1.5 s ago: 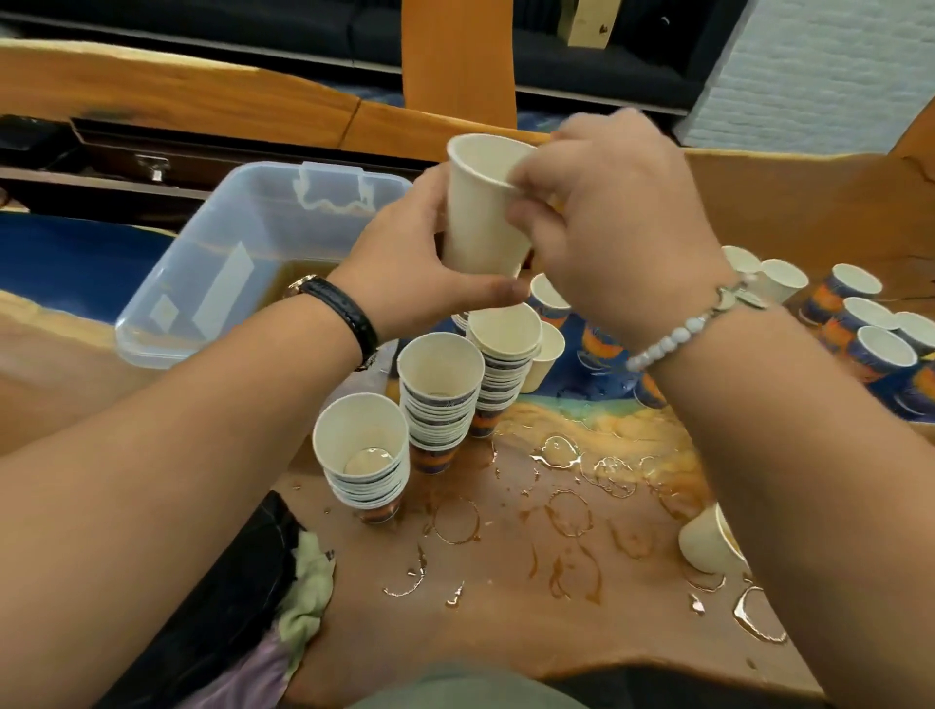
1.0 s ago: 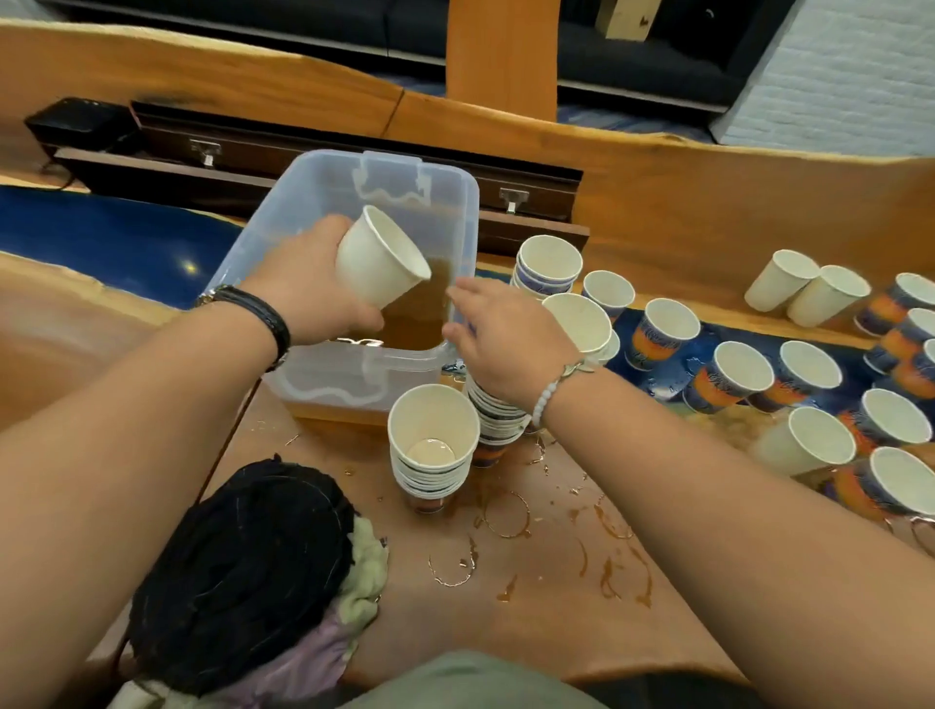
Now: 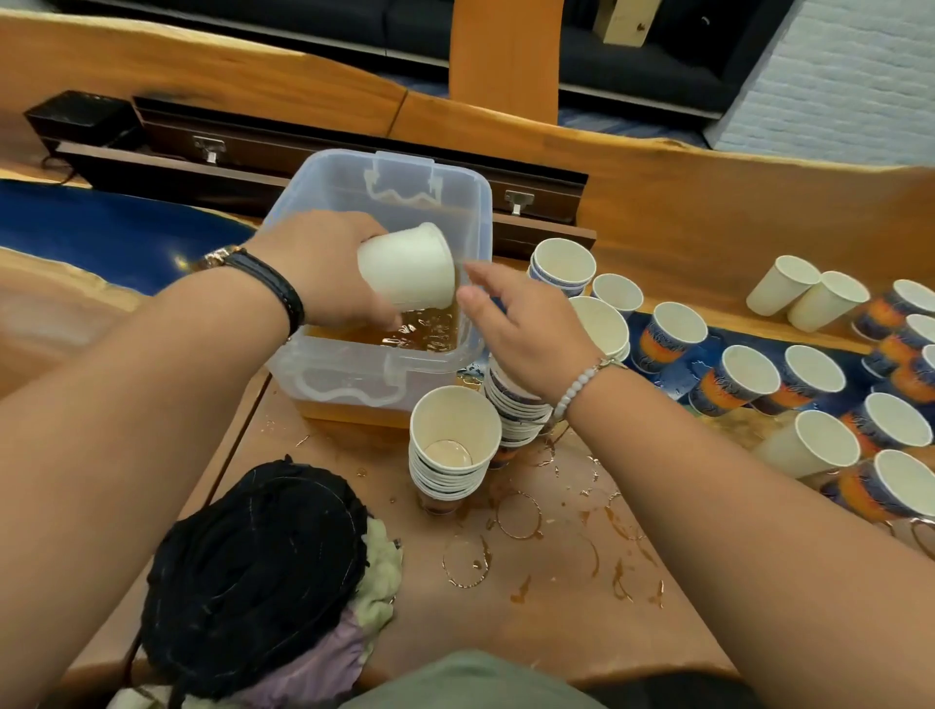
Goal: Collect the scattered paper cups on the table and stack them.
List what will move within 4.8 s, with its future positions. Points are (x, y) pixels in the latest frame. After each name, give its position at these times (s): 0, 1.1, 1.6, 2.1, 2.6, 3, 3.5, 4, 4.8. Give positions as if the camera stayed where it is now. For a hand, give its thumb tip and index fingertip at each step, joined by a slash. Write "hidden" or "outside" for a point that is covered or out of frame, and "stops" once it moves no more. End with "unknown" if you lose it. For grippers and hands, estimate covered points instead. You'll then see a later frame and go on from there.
white paper cup: (408, 269) (449, 433) (454, 436) (454, 436) (454, 436) (454, 436) (454, 436) (454, 436) hidden
white paper cup: (809, 554) (809, 554) (792, 547) (758, 448) (472, 261) (367, 265) (377, 302) (485, 300) (457, 431)
left hand: (404, 317)/(389, 240) (426, 303)/(404, 279) (633, 333)/(610, 271) (700, 404)/(683, 317) (501, 296)/(448, 206) (370, 327)/(348, 226) (369, 334)/(354, 275) (499, 302)/(478, 235) (462, 301)/(437, 271)
right hand: (458, 285)/(457, 257) (479, 476)/(457, 436) (795, 533)/(807, 515) (768, 461)/(759, 455) (537, 266)/(533, 217) (452, 355)/(450, 303) (462, 356)/(453, 303) (530, 274)/(514, 264) (512, 444)/(496, 419)

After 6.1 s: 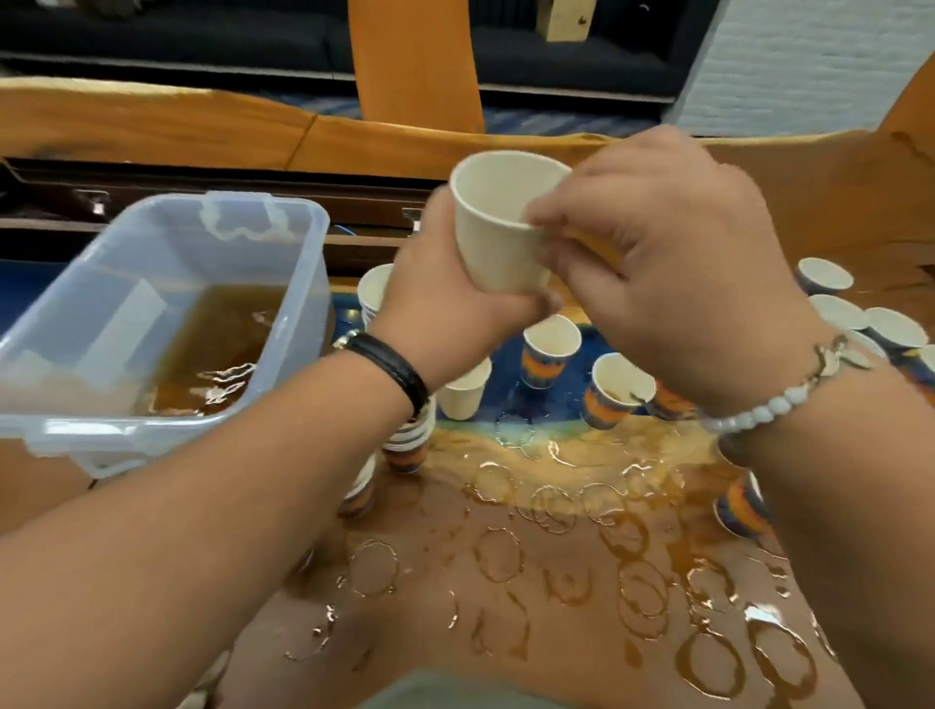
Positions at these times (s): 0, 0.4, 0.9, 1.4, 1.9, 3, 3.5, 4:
white paper cup: (505, 222) (172, 208) (212, 340) (224, 256) (452, 297) (415, 340) stops
blue and orange paper cup: (483, 315) (483, 315) (483, 315) (483, 315) (483, 315) (488, 254) (233, 208) (173, 263)
left hand: (574, 294)/(501, 185) (217, 264)/(142, 161) (181, 378)/(206, 310) (248, 304)/(237, 222) (356, 293)/(343, 243) (359, 314)/(352, 259) (261, 242)/(210, 151) (196, 310)/(133, 221)
right hand: (554, 226)/(534, 205) (241, 279)/(256, 249) (238, 357)/(265, 300) (220, 263)/(246, 260) (485, 316)/(485, 322) (501, 250)/(498, 250) (238, 185)/(229, 169) (257, 313)/(278, 307)

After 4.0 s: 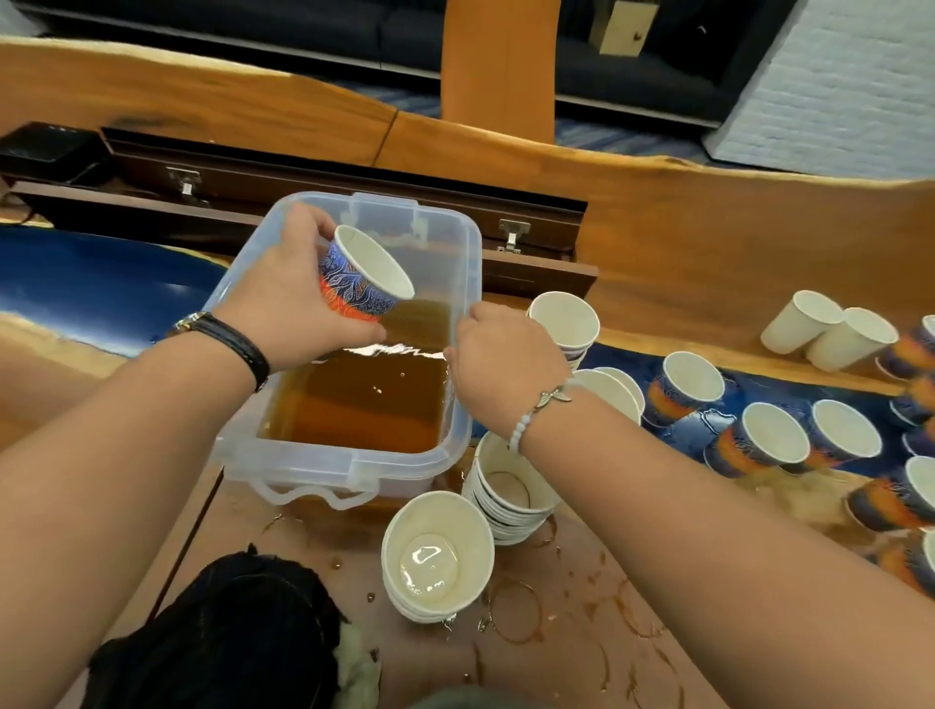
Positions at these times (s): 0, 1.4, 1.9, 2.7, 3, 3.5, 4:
white paper cup: (625, 387) (625, 387) (631, 378) (638, 367) (739, 260) (577, 276) (571, 313)
white paper cup: hidden hidden hidden (631, 381) (670, 290) (565, 311) (566, 332)
blue and orange paper cup: (361, 276) (599, 302) (622, 377) (614, 406) stops
left hand: (387, 331)/(345, 233) (541, 309)/(508, 250) (523, 357)/(517, 314) (515, 354)/(515, 315) stops
right hand: (445, 339)/(453, 331) (630, 304)/(632, 317) (651, 403)/(642, 402) (645, 404)/(642, 404) (712, 295)/(725, 310) (575, 298)/(588, 292) (654, 396)/(668, 355)

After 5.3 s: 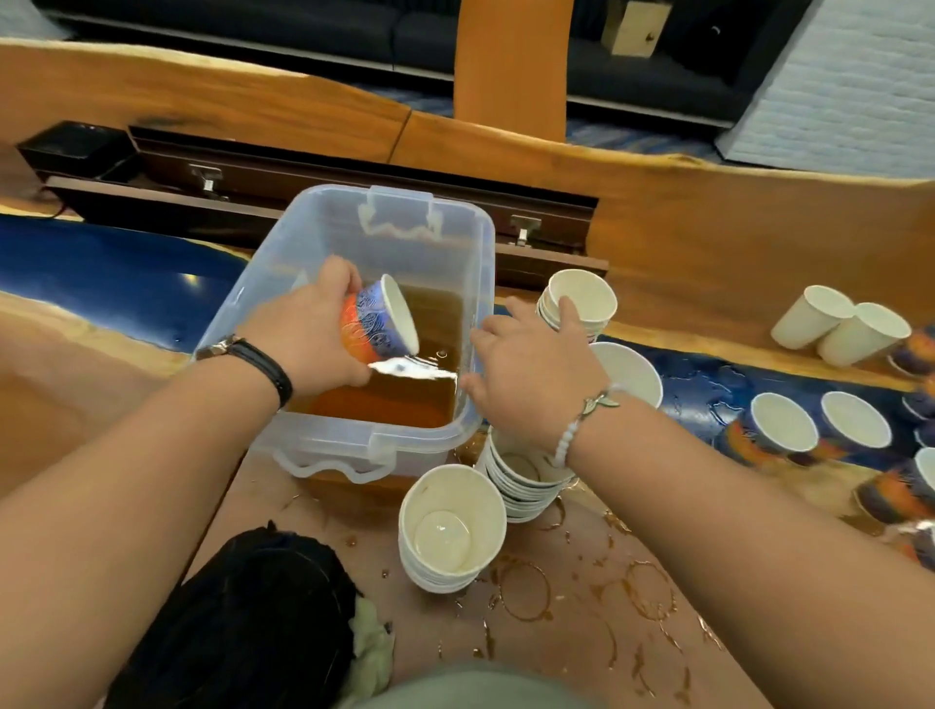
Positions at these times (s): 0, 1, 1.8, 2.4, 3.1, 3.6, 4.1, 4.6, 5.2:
blue and orange paper cup: (378, 320) (553, 301) (616, 385) stops
blue and orange paper cup: (767, 430) (767, 430) (767, 430) (759, 425) (508, 260) (386, 289) (374, 368) (471, 348) (451, 497)
left hand: (372, 372)/(365, 291) (553, 378)/(512, 281) (497, 356)/(500, 317) (507, 362)/(502, 318) (528, 348)/(470, 236) (398, 348)/(378, 233) (347, 395)/(390, 319) (521, 432)/(501, 278) (438, 375)/(417, 336)
right hand: (457, 365)/(467, 333) (558, 322)/(545, 315) (649, 408)/(635, 384) (756, 435)/(766, 426) (530, 262)/(520, 241) (454, 378)/(460, 348) (452, 375)/(458, 348) (487, 375)/(489, 361) (475, 532)/(453, 508)

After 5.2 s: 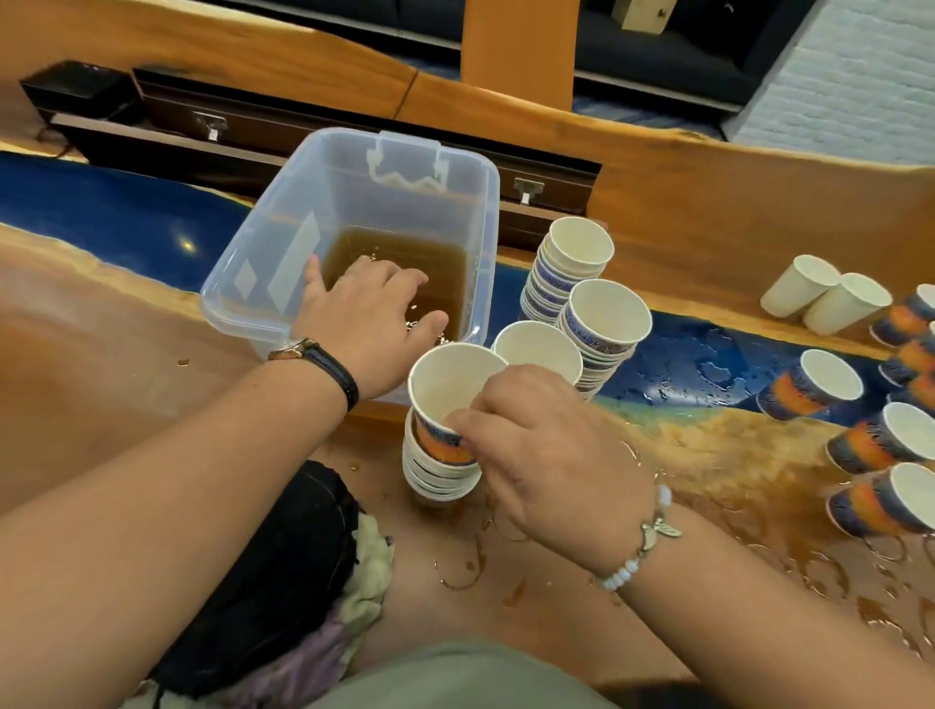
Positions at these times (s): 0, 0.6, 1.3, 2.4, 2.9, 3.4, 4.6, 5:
blue and orange paper cup: (809, 384) (809, 384) (802, 385) (454, 149) (348, 249) (366, 270) (527, 359) (528, 358)
left hand: (443, 301)/(424, 269) (657, 230)/(653, 190) (806, 413)/(789, 365) (487, 225)/(462, 156) (343, 289)/(321, 231) (336, 292)/(331, 243) (495, 294)/(504, 262) (903, 265)/(901, 227)
right hand: (475, 428)/(455, 411) (667, 387)/(653, 357) (821, 399)/(820, 386) (509, 252)/(498, 222) (472, 297)/(465, 285) (475, 286)/(462, 260) (551, 398)/(535, 364) (848, 429)/(842, 413)

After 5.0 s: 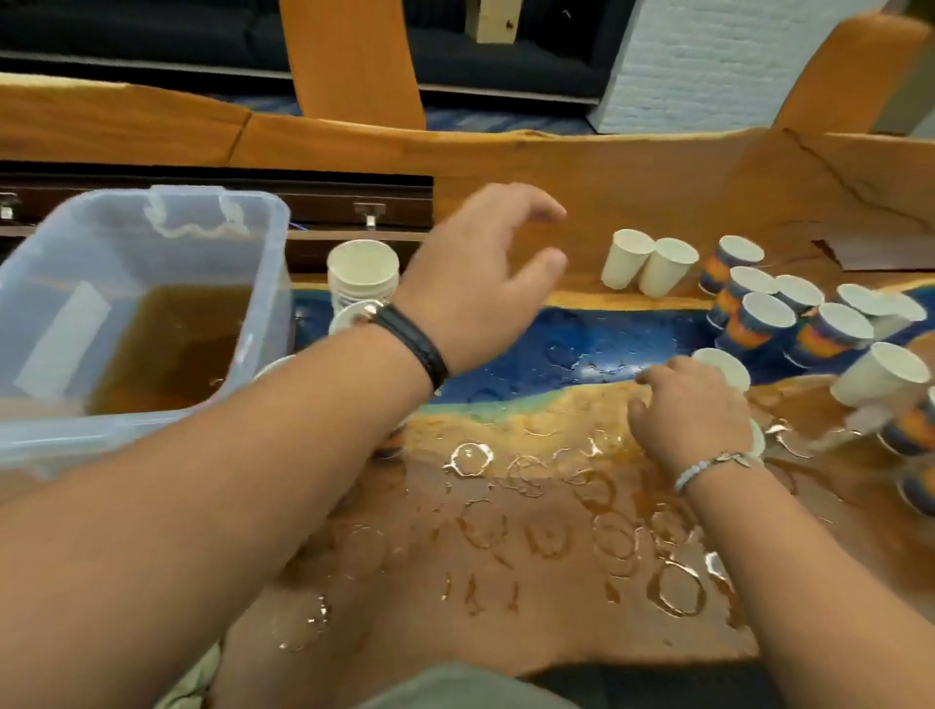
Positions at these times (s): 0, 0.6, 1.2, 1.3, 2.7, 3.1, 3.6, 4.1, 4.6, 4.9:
blue and orange paper cup: (745, 440) (655, 364) (285, 180) (204, 197) (151, 279) (186, 436) (212, 478) (183, 481) stops
blue and orange paper cup: (720, 371) (720, 371) (720, 371) (720, 371) (720, 371) (720, 371) (720, 371) (701, 374) (639, 334) (516, 212)
left hand: (559, 245)/(563, 210) (652, 412)/(614, 334) (333, 252)/(255, 165) (245, 272)/(171, 187) (220, 357)/(182, 267) (206, 339)/(185, 296) (216, 305)/(183, 255) (612, 392)/(610, 353) (600, 401)/(589, 351) (601, 274)/(525, 183)
right hand: (637, 388)/(637, 374) (663, 366)/(653, 363) (382, 213)/(383, 165) (287, 257)/(279, 215) (129, 288)/(156, 293) (139, 470)/(186, 464) (230, 473)/(220, 437) (679, 381)/(700, 343) (662, 341)/(678, 343) (586, 209)/(590, 201)

